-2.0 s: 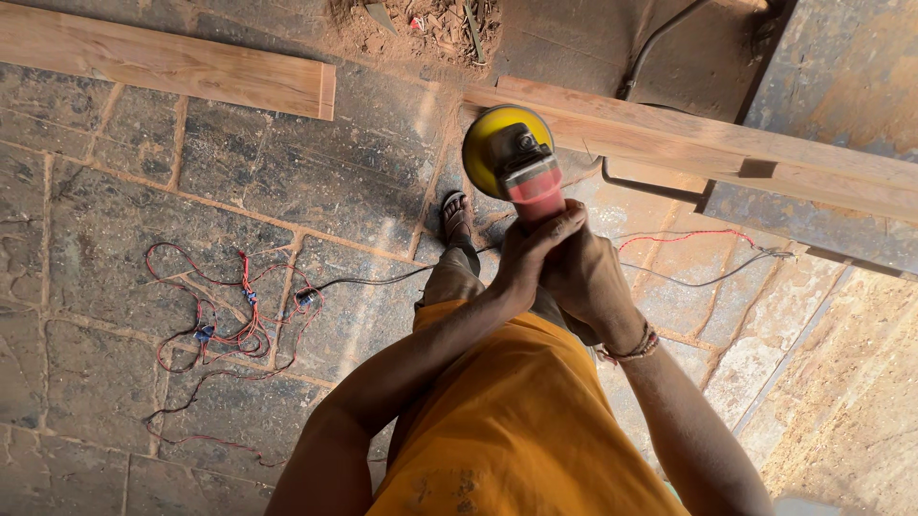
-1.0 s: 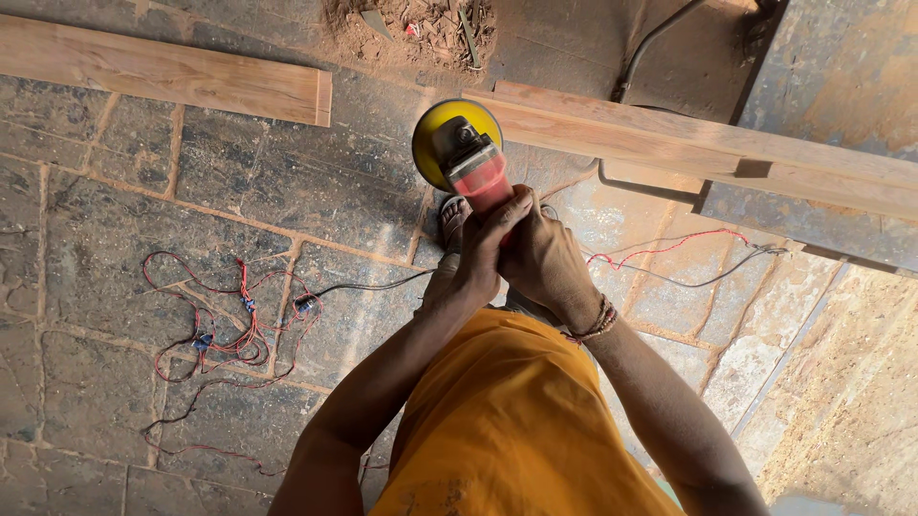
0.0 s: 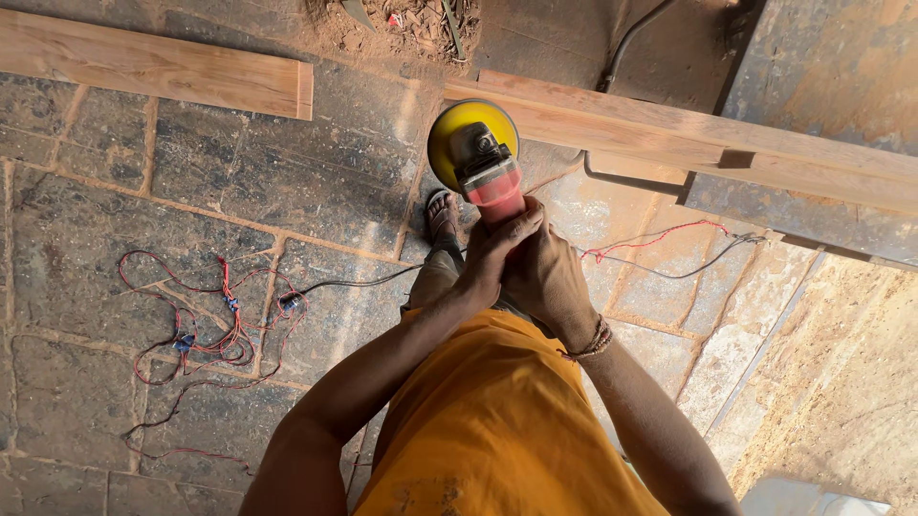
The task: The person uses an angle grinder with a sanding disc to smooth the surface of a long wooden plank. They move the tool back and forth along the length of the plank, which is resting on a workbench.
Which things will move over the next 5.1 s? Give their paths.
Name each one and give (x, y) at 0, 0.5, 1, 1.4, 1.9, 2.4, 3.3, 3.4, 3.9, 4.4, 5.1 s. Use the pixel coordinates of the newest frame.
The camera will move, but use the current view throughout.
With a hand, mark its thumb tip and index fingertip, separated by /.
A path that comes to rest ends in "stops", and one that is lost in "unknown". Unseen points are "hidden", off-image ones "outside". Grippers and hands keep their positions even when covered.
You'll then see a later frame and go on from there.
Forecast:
red angle grinder with yellow sanding disc: (489, 179) (515, 188) (566, 186) (693, 220) (489, 164) (653, 206) (655, 207) (687, 214) (735, 232) (542, 178) (742, 240)
left hand: (533, 220)/(537, 214) (552, 230)/(555, 222) (606, 228)/(608, 220) (727, 265)/(724, 259) (537, 192)/(538, 184) (692, 249)/(688, 244) (697, 249)/(690, 248) (721, 260)/(714, 256) (763, 282)/(754, 274) (583, 212)/(588, 211) (771, 292)/(758, 285)
right hand: (504, 252)/(526, 200) (525, 258)/(541, 218) (573, 262)/(592, 214) (678, 293)/(704, 253) (521, 236)/(540, 203) (658, 280)/(680, 242) (669, 287)/(686, 253) (683, 284)/(715, 249) (706, 301)/(741, 272) (565, 250)/(596, 217) (703, 304)/(738, 282)

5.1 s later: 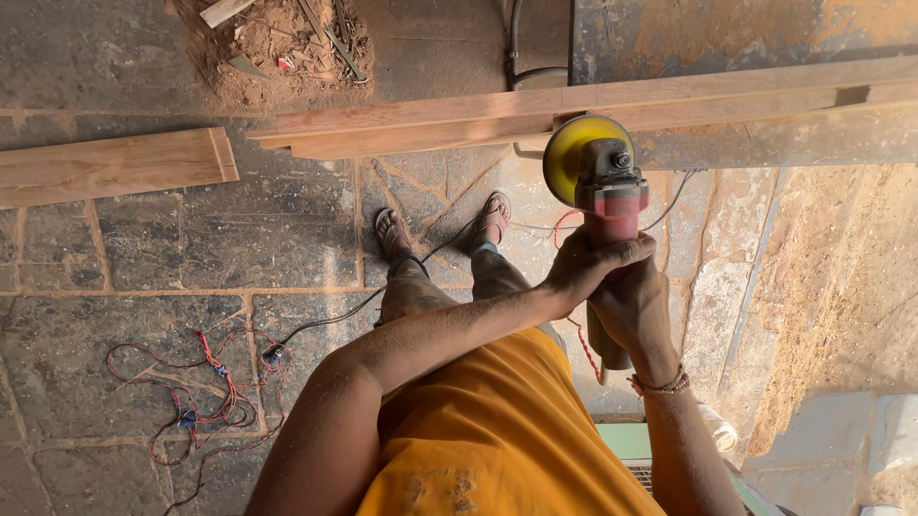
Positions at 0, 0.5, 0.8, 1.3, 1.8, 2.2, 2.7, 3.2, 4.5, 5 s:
red angle grinder with yellow sanding disc: (610, 198) (494, 201) (417, 200) (627, 196) (481, 193) (514, 181) (681, 172) (607, 175) (767, 180) (612, 178)
left hand: (643, 245)/(642, 237) (531, 244)/(532, 238) (465, 235)/(473, 229) (666, 239)/(660, 231) (534, 213)/(531, 204) (560, 205)/(565, 193) (739, 204)/(729, 203) (670, 198)/(665, 194) (815, 224)/(798, 218) (670, 202)/(664, 196)
right hand: (590, 271)/(619, 240) (499, 270)/(514, 241) (450, 269)/(466, 232) (629, 274)/(651, 237) (534, 252)/(540, 218) (561, 249)/(574, 215) (697, 242)/(717, 211) (647, 244)/(660, 207) (744, 252)/(775, 220) (651, 248)/(666, 210)

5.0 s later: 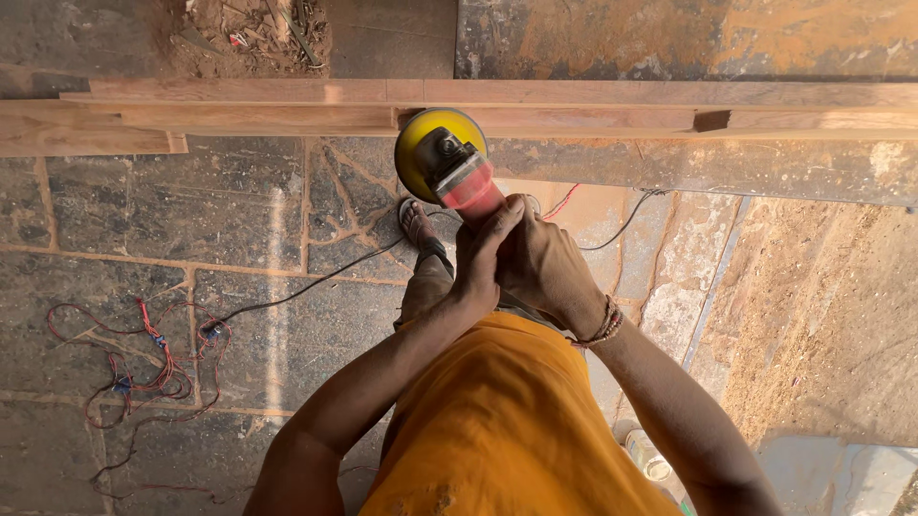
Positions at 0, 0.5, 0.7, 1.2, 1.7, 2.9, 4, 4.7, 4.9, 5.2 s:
red angle grinder with yellow sanding disc: (462, 179) (630, 188) (686, 192) (550, 185) (605, 185) (714, 194) (570, 191) (678, 204) (583, 195) (597, 190)
left hand: (514, 211)/(520, 205) (676, 231)/(674, 226) (728, 240)/(721, 237) (600, 222)/(599, 220) (655, 226)/(652, 220) (755, 243)/(747, 239) (612, 233)/(608, 230) (710, 252)/(700, 243) (628, 236)/(621, 233) (642, 231)/(638, 228)
right hand: (501, 257)/(516, 219) (630, 267)/(658, 228) (670, 268)/(703, 239) (569, 273)/(594, 230) (617, 271)/(643, 230) (691, 269)/(726, 240) (577, 272)/(605, 231) (652, 272)/(686, 242) (587, 273)/(616, 233) (604, 275)/(631, 236)

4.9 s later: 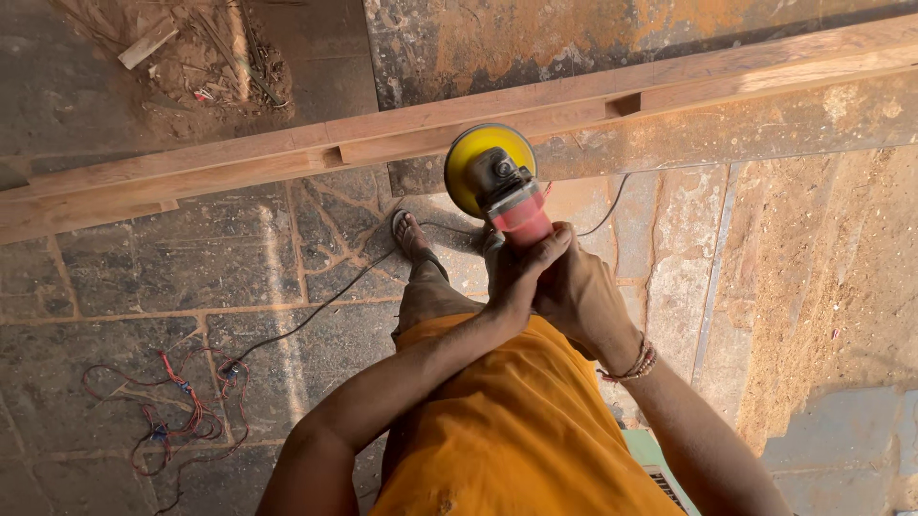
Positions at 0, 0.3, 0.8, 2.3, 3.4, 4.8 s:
red angle grinder with yellow sanding disc: (514, 202) (526, 195) (666, 190) (656, 173) (673, 154) outside
left hand: (561, 237)/(560, 233) (574, 230)/(576, 225) (701, 239)/(699, 228) (717, 198)/(704, 191) (749, 170)/(738, 161) outside
right hand: (530, 279)/(552, 235) (547, 278)/(566, 235) (637, 263)/(674, 232) (694, 247)/(708, 204) (721, 223)/(733, 179) outside

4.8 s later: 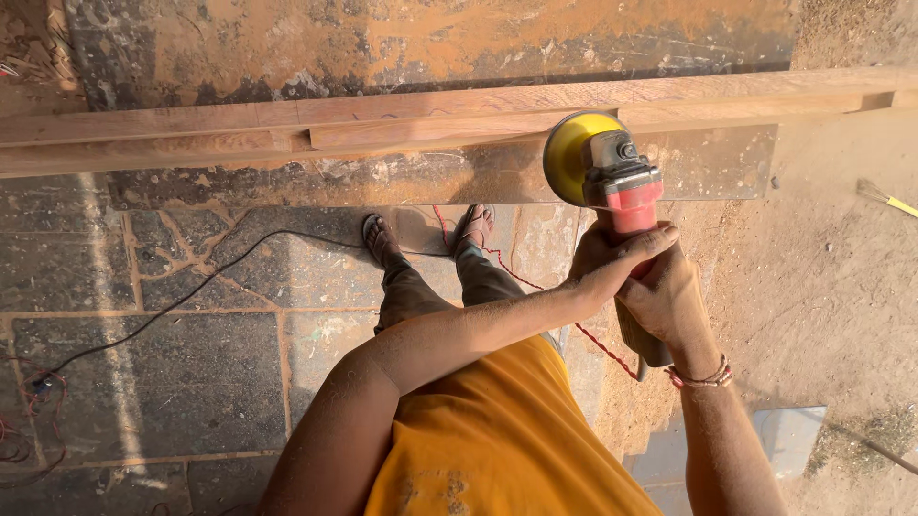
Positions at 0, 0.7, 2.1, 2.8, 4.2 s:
red angle grinder with yellow sanding disc: (624, 191) (535, 198) (346, 196) (671, 189) (698, 176)
left hand: (666, 237)/(665, 230) (572, 245)/(571, 232) (400, 221)/(411, 208) (725, 226)/(708, 219) (759, 209)/(742, 202)
right hand: (613, 270)/(636, 236) (531, 278)/(550, 249) (404, 267)/(412, 229) (685, 273)/(698, 228) (723, 250)/(735, 212)

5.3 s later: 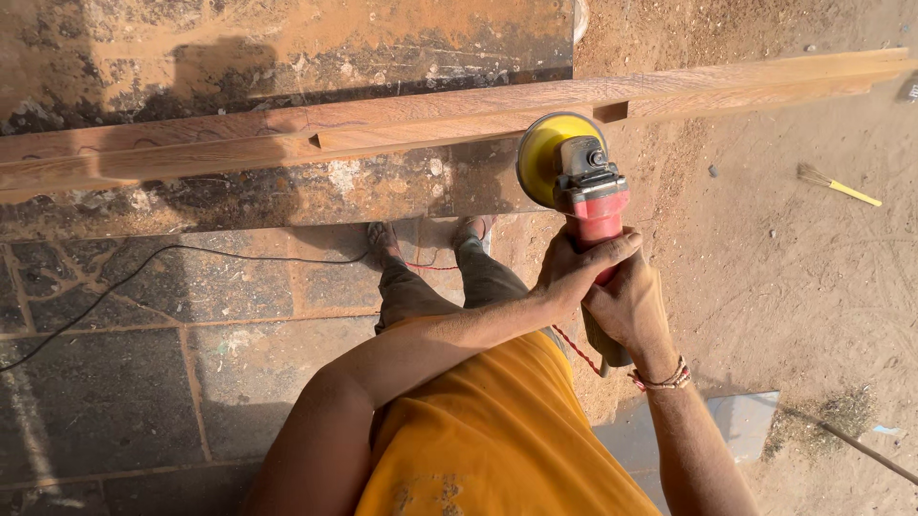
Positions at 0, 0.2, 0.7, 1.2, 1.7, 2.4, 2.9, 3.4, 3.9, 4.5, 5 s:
red angle grinder with yellow sanding disc: (591, 195) (491, 198) (587, 195) (396, 198) (483, 189) (583, 211) (440, 294) (411, 319) (498, 288) (677, 201) (681, 173)
left hand: (628, 240)/(618, 227) (536, 240)/(534, 232) (622, 242)/(620, 229) (446, 227)/(454, 219) (535, 222)/(532, 214) (638, 242)/(624, 226) (498, 312)/(484, 283) (472, 340)/(458, 308) (562, 323)/(545, 289) (728, 246)/(714, 231) (736, 215)/(722, 206)
right hand: (578, 272)/(602, 236) (508, 280)/(526, 239) (578, 270)/(599, 236) (440, 269)/(454, 229) (510, 269)/(522, 223) (596, 287)/(606, 230) (485, 341)/(476, 299) (465, 370)/(451, 321) (542, 361)/(547, 299) (679, 286)/(698, 245) (693, 252)/(710, 211)

